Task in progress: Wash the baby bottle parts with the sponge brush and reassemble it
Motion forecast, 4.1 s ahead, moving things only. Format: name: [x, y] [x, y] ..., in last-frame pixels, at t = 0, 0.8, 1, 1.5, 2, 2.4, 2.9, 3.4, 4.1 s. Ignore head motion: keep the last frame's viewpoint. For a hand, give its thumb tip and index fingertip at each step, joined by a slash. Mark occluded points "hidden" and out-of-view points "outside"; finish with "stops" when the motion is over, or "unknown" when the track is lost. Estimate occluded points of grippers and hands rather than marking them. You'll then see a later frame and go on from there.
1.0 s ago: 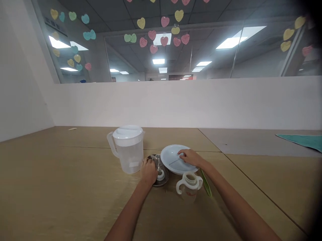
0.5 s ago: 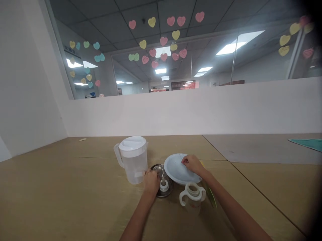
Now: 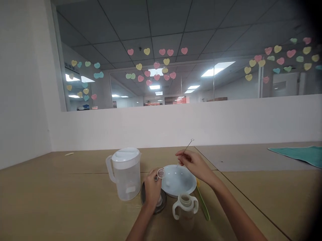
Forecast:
thin wire straw brush: [185, 150] [173, 164] [172, 164] [170, 171] [169, 174] [169, 174] [170, 175] [171, 176] [187, 167]
clear silicone bottle nipple: [160, 173] [165, 178] [166, 178] [169, 178] [168, 181] [165, 184] [164, 184] [170, 182] [177, 190]
left hand: [161, 173]/[164, 172] [167, 179]/[170, 177] [167, 179]/[170, 178] [169, 180]/[171, 182] [169, 180]/[173, 183] [170, 181]/[173, 184] [169, 180]/[172, 182] [172, 182]/[173, 184] [176, 190]/[178, 192]
right hand: [181, 157]/[176, 156] [171, 169]/[166, 171] [172, 169]/[166, 170] [172, 174]/[166, 177] [167, 172]/[166, 178] [165, 175]/[170, 187] [166, 175]/[167, 182] [171, 165]/[176, 171] [194, 151]/[197, 155]

